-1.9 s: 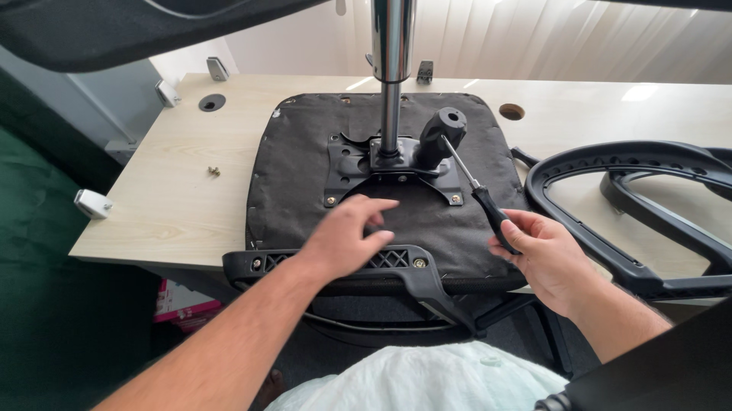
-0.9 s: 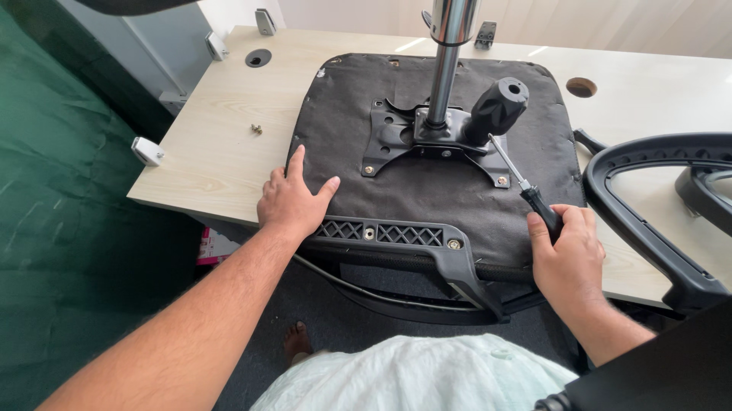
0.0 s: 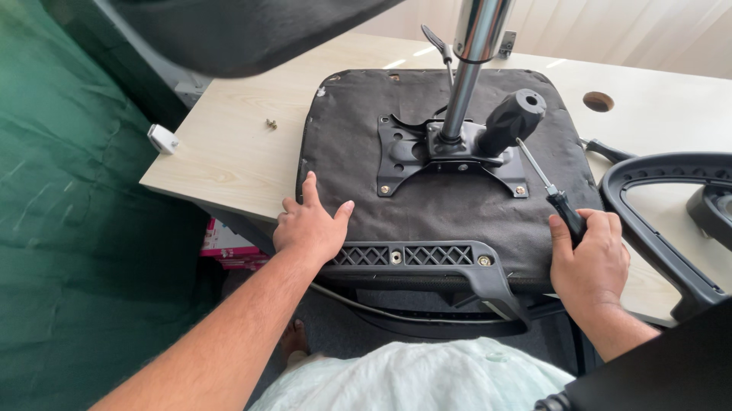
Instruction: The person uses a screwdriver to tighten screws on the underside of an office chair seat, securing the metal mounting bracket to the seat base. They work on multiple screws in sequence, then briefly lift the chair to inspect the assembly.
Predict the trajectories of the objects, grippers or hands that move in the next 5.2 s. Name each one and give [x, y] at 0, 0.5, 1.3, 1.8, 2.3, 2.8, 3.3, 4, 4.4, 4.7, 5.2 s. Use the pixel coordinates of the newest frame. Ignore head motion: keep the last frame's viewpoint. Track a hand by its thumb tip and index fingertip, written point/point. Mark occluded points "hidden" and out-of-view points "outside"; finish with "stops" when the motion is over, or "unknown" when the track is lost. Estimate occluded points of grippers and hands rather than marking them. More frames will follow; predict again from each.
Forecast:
black-handled screwdriver: [555, 196] [555, 196] [563, 187] [566, 113] [568, 89] [565, 94] [517, 138] [413, 194] [393, 180] [390, 186] [382, 185]
black office chair: [446, 177] [446, 173] [445, 169] [430, 168] [430, 170] [423, 166] [391, 147] [390, 150] [401, 155] [398, 148] [396, 148]
left hand: [350, 205]/[307, 174] [347, 208]/[306, 174] [334, 209]/[307, 168] [312, 172]/[311, 182] [316, 186]/[314, 195] [309, 186]/[310, 197] [305, 184]/[296, 191] [306, 187]/[297, 194] [302, 187]/[296, 196] [301, 188]/[296, 197] [293, 196]/[291, 204]
right hand: [554, 217]/[576, 219] [552, 216]/[574, 221] [552, 212]/[579, 214] [508, 144]/[538, 137] [508, 115]/[539, 113] [505, 115]/[535, 116] [484, 165]/[485, 180] [400, 213]/[417, 211] [384, 195]/[404, 190] [381, 196]/[397, 199] [375, 198]/[392, 200]

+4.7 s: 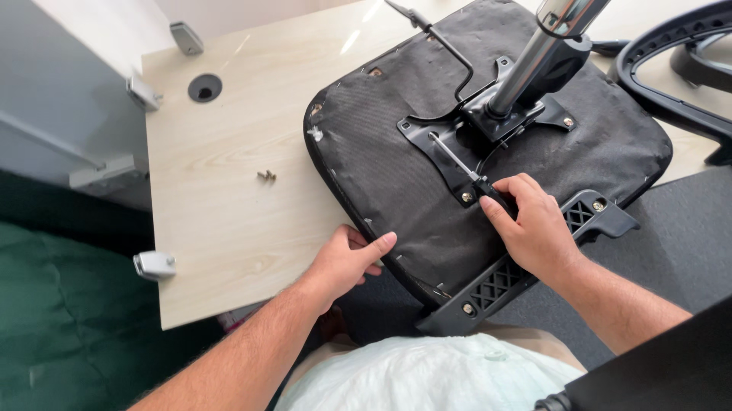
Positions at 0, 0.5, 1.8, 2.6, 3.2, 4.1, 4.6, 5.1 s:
black-handled screwdriver: [482, 185] [470, 188] [468, 189] [479, 185] [489, 161] [479, 155] [478, 151] [520, 126]
small brass screw: [262, 175] [262, 175] [264, 183] [334, 153] [396, 126] stops
left hand: [393, 235]/[369, 243] [383, 246]/[367, 252] [262, 185]/[257, 186] [377, 121]/[377, 122] [390, 116]/[391, 120] [397, 123]/[389, 121] stops
right hand: [484, 200]/[492, 193] [476, 204]/[486, 196] [472, 207]/[485, 201] [477, 198]/[489, 190] [469, 179]/[491, 182] [468, 171]/[480, 169] [495, 181]/[505, 149] [540, 109]/[560, 89]

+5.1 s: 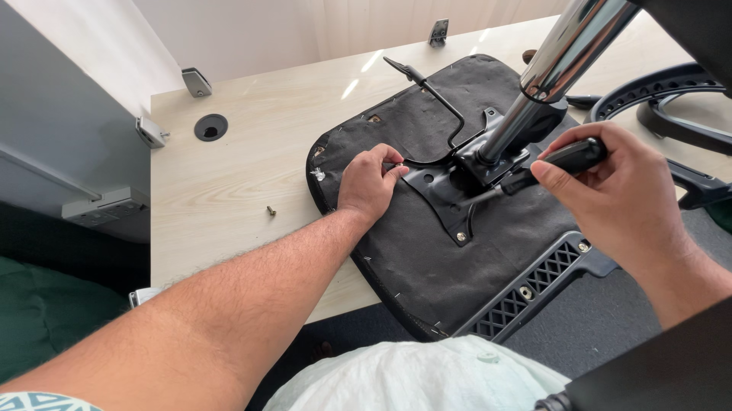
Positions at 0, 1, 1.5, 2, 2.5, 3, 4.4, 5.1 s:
black-handled screwdriver: [520, 180] [507, 185] [499, 196] [499, 201] [491, 199] [509, 191] [485, 204] [513, 203]
right hand: [538, 168]/[555, 151] [498, 155]/[503, 147] [499, 181]/[530, 187] [500, 208]/[487, 196] [501, 211]/[491, 184] [481, 202]/[506, 218] [475, 214]/[481, 220] [523, 174]/[514, 160]

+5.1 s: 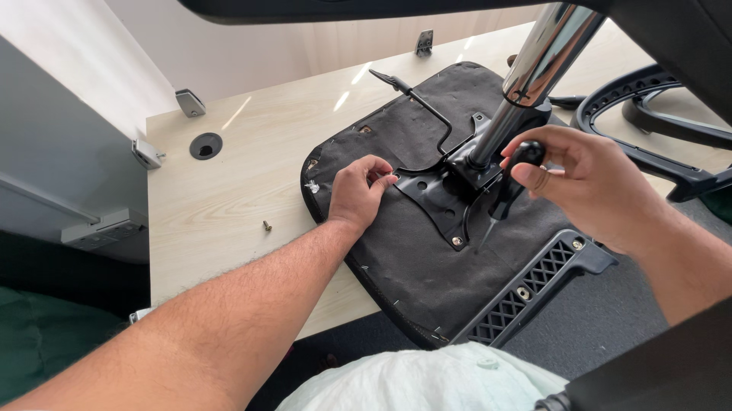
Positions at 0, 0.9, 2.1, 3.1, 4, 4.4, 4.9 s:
black-handled screwdriver: [503, 203] [506, 200] [490, 201] [487, 204] [466, 203] [470, 200] [481, 202]
left hand: [395, 177]/[389, 174] [399, 169]/[402, 166] stops
right hand: [511, 175]/[502, 162] [542, 176]/[534, 160] [501, 200]/[496, 168] [500, 198]/[500, 176] [470, 186]/[451, 182] [479, 204]/[475, 185] [465, 193]/[501, 185]

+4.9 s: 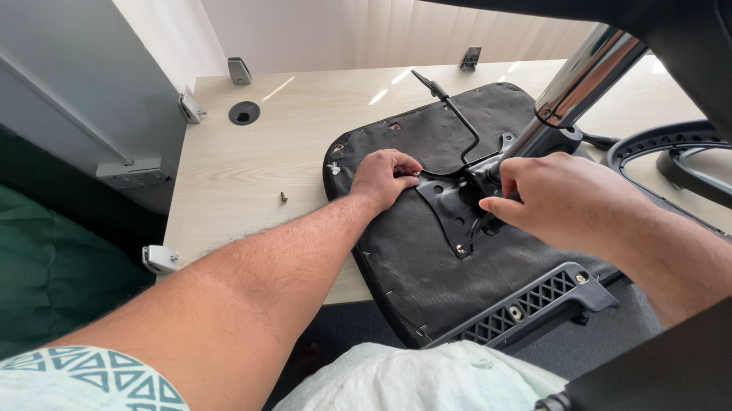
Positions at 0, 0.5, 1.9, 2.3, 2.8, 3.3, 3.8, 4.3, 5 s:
black-handled screwdriver: [494, 220] [503, 220] [460, 135] [451, 126] [445, 129] [443, 130] [440, 128] stops
right hand: [480, 208]/[518, 208] [510, 207]/[525, 213] [483, 139]/[504, 120] [464, 97]/[477, 77] [453, 105]/[464, 85] [450, 107]/[461, 86] [446, 111]/[446, 69] [444, 103]/[440, 84] [420, 96]/[454, 94]

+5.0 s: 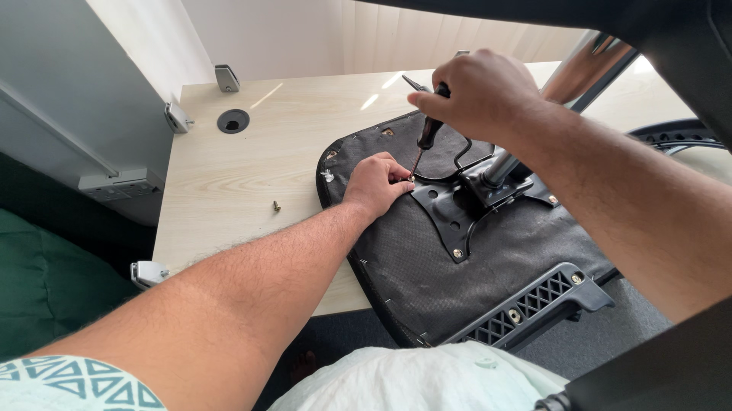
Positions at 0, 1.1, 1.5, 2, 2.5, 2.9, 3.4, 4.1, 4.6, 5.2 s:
right hand: [414, 102]/[447, 100] [432, 98]/[437, 93] [415, 98]/[437, 97] [435, 98]/[437, 94] [441, 108]/[431, 100] [430, 104]/[430, 98] [438, 96]/[435, 91] [429, 106]/[450, 104] [423, 111]/[437, 106] [444, 118]/[439, 102]

